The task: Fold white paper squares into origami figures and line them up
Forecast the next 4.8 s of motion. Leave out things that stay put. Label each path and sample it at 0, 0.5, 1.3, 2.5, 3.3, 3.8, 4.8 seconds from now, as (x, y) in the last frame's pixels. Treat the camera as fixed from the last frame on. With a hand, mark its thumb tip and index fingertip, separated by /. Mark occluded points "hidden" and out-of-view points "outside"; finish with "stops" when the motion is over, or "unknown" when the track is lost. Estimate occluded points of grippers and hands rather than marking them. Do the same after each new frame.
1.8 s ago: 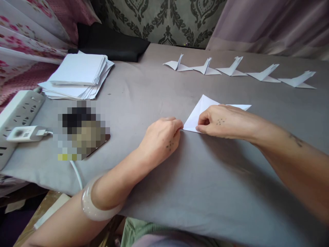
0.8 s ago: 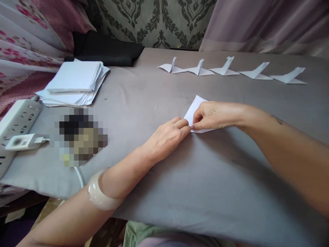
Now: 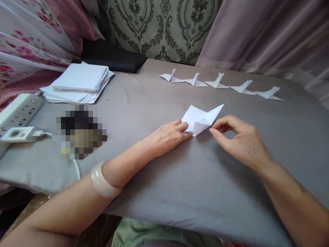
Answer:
partly folded white paper: (199, 120) (197, 118) (195, 115) (191, 116) (192, 117) (193, 118) (196, 117)
left hand: (182, 137)/(192, 133) (180, 135)/(193, 134) (174, 130)/(176, 130) (174, 130)/(176, 132) (175, 131)/(174, 134) (174, 133)/(178, 126) (179, 132)/(178, 131)
right hand: (212, 130)/(212, 130) (202, 137)/(195, 131) (187, 128)/(181, 129) (189, 129)/(191, 135) (190, 135)/(188, 136) (194, 142)/(192, 140) (194, 143)/(193, 142)

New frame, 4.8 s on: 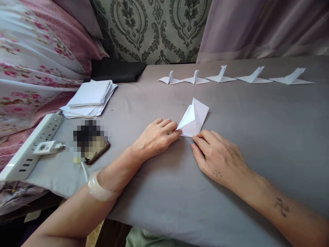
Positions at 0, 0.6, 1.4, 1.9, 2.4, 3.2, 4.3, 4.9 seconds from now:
partly folded white paper: (194, 118) (193, 119) (190, 119) (191, 119) (199, 120) (205, 119) (198, 122) (197, 116)
left hand: (177, 135)/(178, 134) (178, 135)/(176, 138) (173, 140)/(174, 141) (172, 136)/(171, 141) (180, 130)/(188, 127) (202, 136)/(204, 136) (205, 142)/(200, 145) (211, 132)/(202, 137)
right hand: (194, 145)/(195, 144) (193, 145)/(196, 145) (180, 150)/(179, 137) (187, 150)/(191, 139) (214, 136)/(205, 126) (229, 117)/(229, 110) (232, 145)/(219, 142) (239, 145)/(222, 139)

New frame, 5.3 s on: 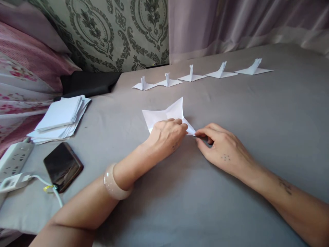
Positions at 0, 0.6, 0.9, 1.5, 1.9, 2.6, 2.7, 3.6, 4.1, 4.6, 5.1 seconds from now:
partly folded white paper: (167, 119) (167, 118) (167, 118) (167, 118) (166, 117) (171, 118) (171, 118) (173, 118) (174, 120) (177, 126) (169, 124)
left hand: (186, 132)/(179, 136) (182, 132)/(178, 136) (178, 132)/(179, 136) (182, 132)/(180, 136) (180, 131)/(178, 136) (173, 133)/(171, 136) (173, 133)/(169, 136) (168, 131)/(168, 131) (166, 131)/(169, 131) (154, 133)/(165, 135) (138, 141)/(149, 140)
right hand: (199, 139)/(195, 137) (198, 134)/(196, 138) (196, 134)/(198, 137) (205, 132)/(202, 131) (196, 141)/(187, 144) (189, 144)/(184, 140) (188, 144)/(184, 140) (182, 145)/(179, 133) (182, 145)/(180, 136) (184, 149)/(179, 138) (170, 142)/(172, 142)

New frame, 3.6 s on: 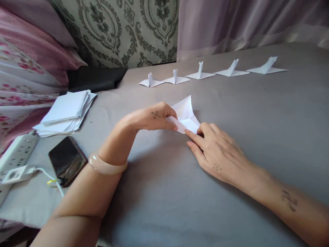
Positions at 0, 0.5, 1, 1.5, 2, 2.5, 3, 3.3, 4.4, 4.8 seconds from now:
partly folded white paper: (182, 115) (183, 117) (187, 124) (178, 121) (175, 119) (171, 118) (171, 119) (171, 119) (176, 124) (175, 124)
left hand: (177, 129)/(176, 129) (175, 128)/(178, 129) (162, 130)/(173, 133) (145, 138)/(156, 137) (155, 137)/(157, 138) (154, 133)/(157, 136) (154, 134)/(157, 135) (152, 135)/(158, 134) (146, 135)/(155, 131) (148, 144)/(154, 146)
right hand: (192, 144)/(187, 132) (191, 143)/(189, 135) (194, 148)/(190, 136) (179, 140)/(180, 141) (174, 133)/(178, 137) (175, 132)/(180, 135) (176, 133)/(180, 135) (176, 133)/(180, 134) (163, 136)/(173, 130) (164, 135)/(173, 131)

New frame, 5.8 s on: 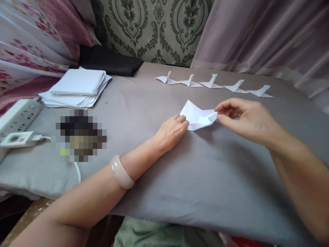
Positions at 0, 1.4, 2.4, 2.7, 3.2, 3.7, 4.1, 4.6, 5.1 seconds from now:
partly folded white paper: (197, 117) (193, 115) (189, 115) (189, 114) (188, 114) (191, 114) stops
left hand: (180, 126)/(182, 130) (177, 127)/(179, 122) (176, 123)/(176, 125) (175, 123)/(176, 124) (172, 125)/(172, 126) (176, 124)/(174, 127) (173, 125)/(173, 126) (173, 125)/(173, 126) (177, 122)/(172, 126)
right hand: (216, 115)/(216, 113) (195, 123)/(189, 115) (196, 134)/(188, 133) (190, 135)/(183, 128) (189, 134)/(181, 127) (189, 136)/(182, 131) (187, 137)/(179, 127) (185, 136)/(177, 125) (182, 136)/(177, 127)

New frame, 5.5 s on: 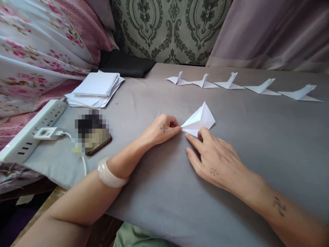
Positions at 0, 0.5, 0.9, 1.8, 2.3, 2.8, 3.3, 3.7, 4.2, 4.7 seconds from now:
partly folded white paper: (200, 120) (199, 119) (200, 120) (200, 119) (203, 119) (202, 120) (201, 121) (206, 119) (196, 123) (202, 137)
left hand: (182, 129)/(179, 132) (175, 125)/(176, 128) (184, 130)/(184, 131) (179, 128)/(180, 130) (179, 131)/(185, 127) (177, 128)/(184, 132) (166, 120)/(173, 123) (171, 122)/(179, 125) (170, 118)/(180, 119) (185, 143)/(195, 143)
right hand: (190, 147)/(188, 138) (191, 146)/(189, 132) (191, 146)/(190, 133) (193, 146)/(190, 132) (192, 146)/(190, 131) (191, 145)/(188, 134) (184, 144)/(181, 132) (203, 127)/(195, 126) (212, 139)/(198, 132) (244, 133)/(225, 135)

